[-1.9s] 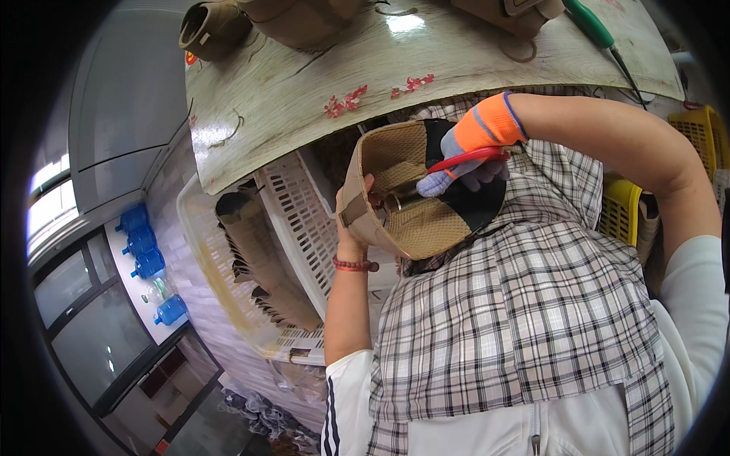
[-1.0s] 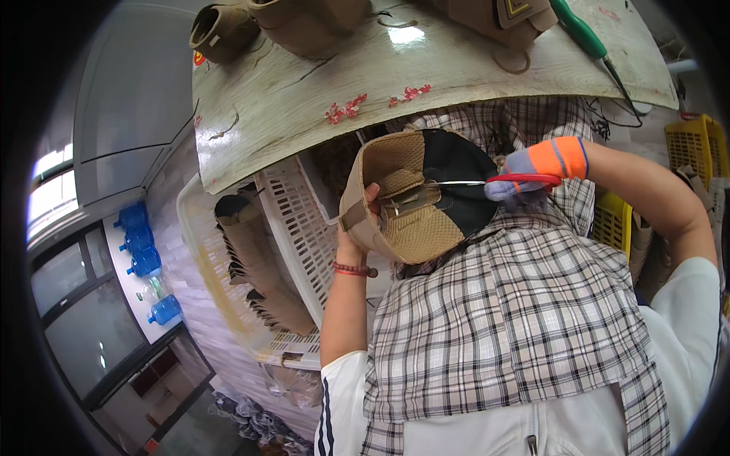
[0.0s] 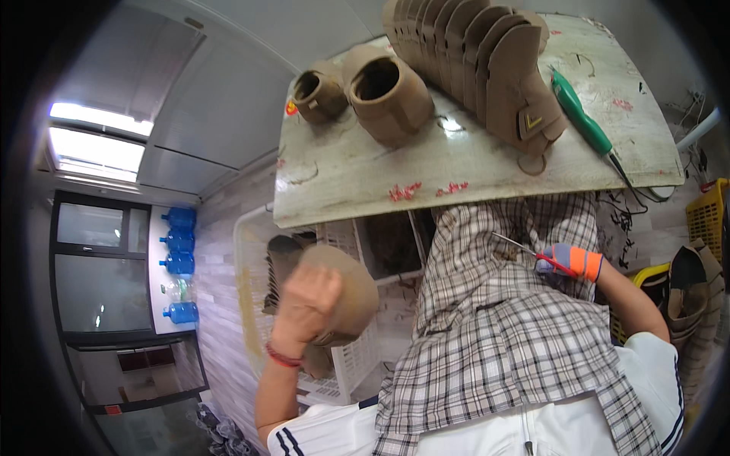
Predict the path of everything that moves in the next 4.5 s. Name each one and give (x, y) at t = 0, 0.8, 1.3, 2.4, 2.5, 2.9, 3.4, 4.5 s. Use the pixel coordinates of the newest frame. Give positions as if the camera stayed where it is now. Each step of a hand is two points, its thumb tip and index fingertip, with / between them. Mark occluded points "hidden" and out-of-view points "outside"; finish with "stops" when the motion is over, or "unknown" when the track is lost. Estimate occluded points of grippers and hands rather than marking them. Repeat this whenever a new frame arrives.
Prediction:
red-handled scissors: (536, 254) (550, 238) (550, 238) (498, 233) (500, 229) (490, 230) (494, 227) (491, 224)
tan boot upper: (339, 296) (392, 91) stops
tan boot upper: (319, 95) (319, 95) (301, 96) (447, 249) (447, 246) (447, 253) (448, 251) (446, 263)
left hand: (319, 282)/(327, 263) (332, 35)/(338, 5) (281, 103)/(270, 104) (416, 262)/(420, 261) (421, 253)/(426, 251) (425, 249)/(425, 242) (412, 248)/(416, 235) (406, 265)/(408, 253)
right hand: (542, 270)/(541, 266) (551, 250)/(542, 259) (549, 251)/(543, 261) (514, 237)/(511, 220) (517, 236)/(513, 217) (507, 232)/(502, 216) (514, 234)/(509, 221) (503, 234)/(502, 219)

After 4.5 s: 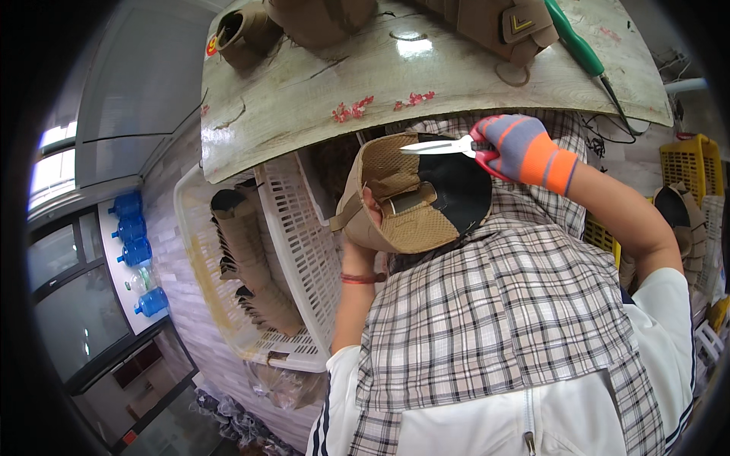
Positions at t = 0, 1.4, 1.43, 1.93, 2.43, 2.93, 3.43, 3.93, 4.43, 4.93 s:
red-handled scissors: (465, 145) (468, 188) (464, 191) (434, 205) (471, 184) (463, 197) (442, 207) (433, 211) (434, 208) (426, 205)
tan boot upper: (411, 194) (414, 206) (414, 207) (408, 211) (415, 209) (415, 213) (409, 213) (408, 214) (406, 215) (403, 220)
left hand: (363, 201)/(363, 187) (387, 242)/(385, 222) (388, 241)/(386, 223) (387, 241)/(385, 226) (390, 242)/(388, 224) (391, 242)/(384, 219) (391, 243)/(388, 226) (389, 244)/(384, 228) (385, 243)/(381, 228) (382, 243)/(373, 233)
right hand: (480, 157)/(478, 139) (485, 197)/(481, 178) (481, 197)/(478, 178) (456, 199)/(448, 187) (485, 201)/(486, 171) (478, 223)/(482, 184) (460, 239)/(472, 192) (445, 243)/(466, 202) (449, 244)/(472, 200) (433, 241)/(467, 200)

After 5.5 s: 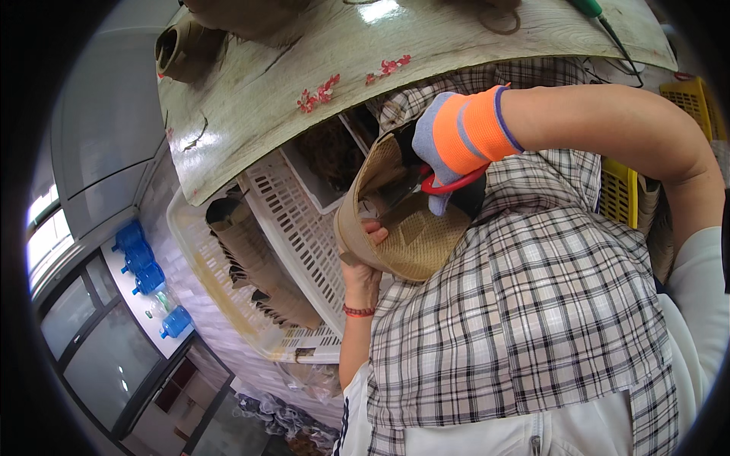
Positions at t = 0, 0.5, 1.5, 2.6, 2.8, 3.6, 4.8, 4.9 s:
red-handled scissors: (422, 185) (448, 170) (419, 159) (461, 153) (459, 141) (516, 144) (515, 122) (518, 127)
tan boot upper: (401, 205) (407, 191) (402, 182) (413, 165) (413, 162) (301, 217) outside outside
tan boot upper: (189, 48) (189, 48) (189, 48) (189, 48) (189, 48) (189, 48) (177, 50) (138, 81)
left hand: (383, 234)/(371, 225) (373, 220)/(369, 217) (333, 185)/(339, 170) (362, 158)/(365, 143) (365, 155)/(371, 145) (257, 277)/(253, 255) (180, 71)/(165, 74) (140, 99)/(127, 108)
right hand: (437, 219)/(459, 161) (451, 190)/(494, 171) (417, 174)/(466, 165) (461, 130)/(503, 189) (459, 121)/(501, 175) (518, 168)/(515, 156) (511, 137)/(512, 142) (514, 140)/(517, 142)

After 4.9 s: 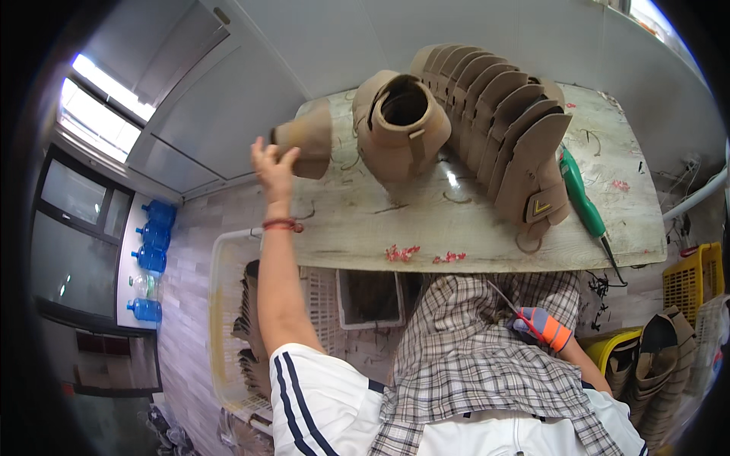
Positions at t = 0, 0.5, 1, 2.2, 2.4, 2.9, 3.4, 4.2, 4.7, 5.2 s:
red-handled scissors: (519, 315) (508, 289) (474, 291) (457, 299) (462, 308) (464, 313) (485, 336) (454, 332) (461, 327) (472, 333)
tan boot upper: (305, 142) (427, 319) (434, 318) (436, 321) (433, 317) (434, 321) (432, 332) stops
left hand: (292, 151)/(278, 146) (362, 329)/(380, 316) (375, 321)/(395, 317) (402, 312)/(410, 300) (415, 328)/(418, 322) (382, 323)/(387, 330) (403, 348)/(406, 341) (405, 352)/(413, 342) stops
right hand: (512, 323)/(514, 325) (512, 303)/(516, 285) (489, 297)/(488, 278) (471, 304)/(474, 289) (474, 314)/(479, 301) (479, 323)/(481, 308) (496, 343)/(499, 327) (471, 337)/(470, 323) (478, 330)/(479, 317) (480, 360)/(492, 324)

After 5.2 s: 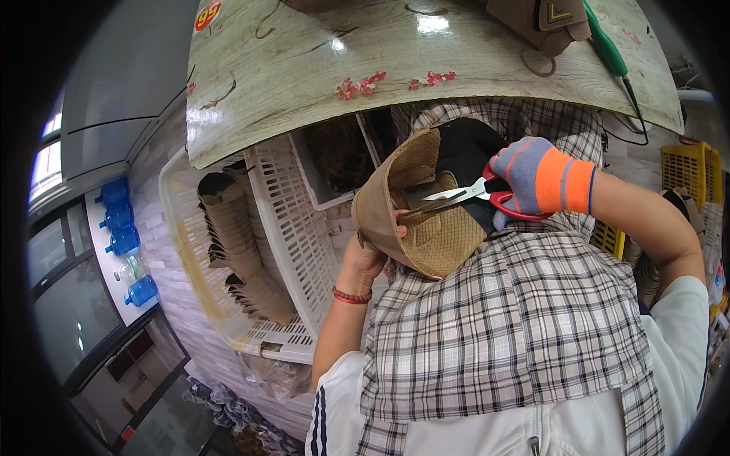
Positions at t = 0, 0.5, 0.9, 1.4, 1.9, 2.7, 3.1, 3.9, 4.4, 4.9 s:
red-handled scissors: (478, 188) (461, 193) (455, 199) (463, 193) (439, 168) (488, 175) (477, 160) (548, 165) hidden hidden
tan boot upper: (427, 199) (424, 198) (421, 198) (420, 194) (415, 189) (423, 183) (421, 178) hidden outside outside
left hand: (402, 233)/(400, 211) (402, 232)/(404, 212) (400, 232)/(399, 213) (386, 214)/(386, 201) (369, 177)/(371, 162) (384, 161)/(385, 141) (385, 165)/(387, 151) unknown
right hand: (497, 225)/(502, 175) (480, 233)/(493, 181) (472, 242)/(493, 191) (469, 224)/(506, 195) (431, 182)/(487, 199) (494, 150)/(514, 215) (482, 173)/(508, 186) (550, 184)/(539, 177) unknown

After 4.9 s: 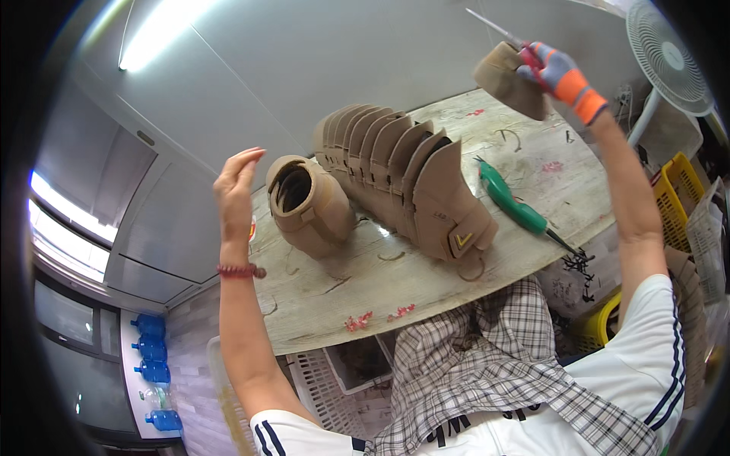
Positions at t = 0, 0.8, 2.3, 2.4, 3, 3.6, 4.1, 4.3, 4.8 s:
red-handled scissors: (519, 44) (372, 295) (440, 342) (439, 341) (419, 345) (417, 349) (435, 372) (429, 378) (425, 377)
tan boot upper: (511, 80) (407, 372) (416, 370) (417, 370) (418, 370) (418, 371) (411, 379) (411, 384) (415, 384)
left hand: (253, 171)/(266, 160) (387, 377)/(378, 357) (389, 378)/(387, 367) (392, 380)/(388, 368) (380, 382)/(386, 372) (374, 382)/(385, 374) (386, 402)/(389, 395) (390, 409)/(393, 399) (393, 407)/(393, 398)
right hand: (513, 74)/(515, 55) (381, 337)/(382, 302) (453, 338)/(445, 328) (454, 336)/(446, 327) (437, 340)/(426, 331) (434, 344)/(425, 335) (450, 372)/(446, 360) (444, 375)/(438, 365) (440, 371)/(438, 361)

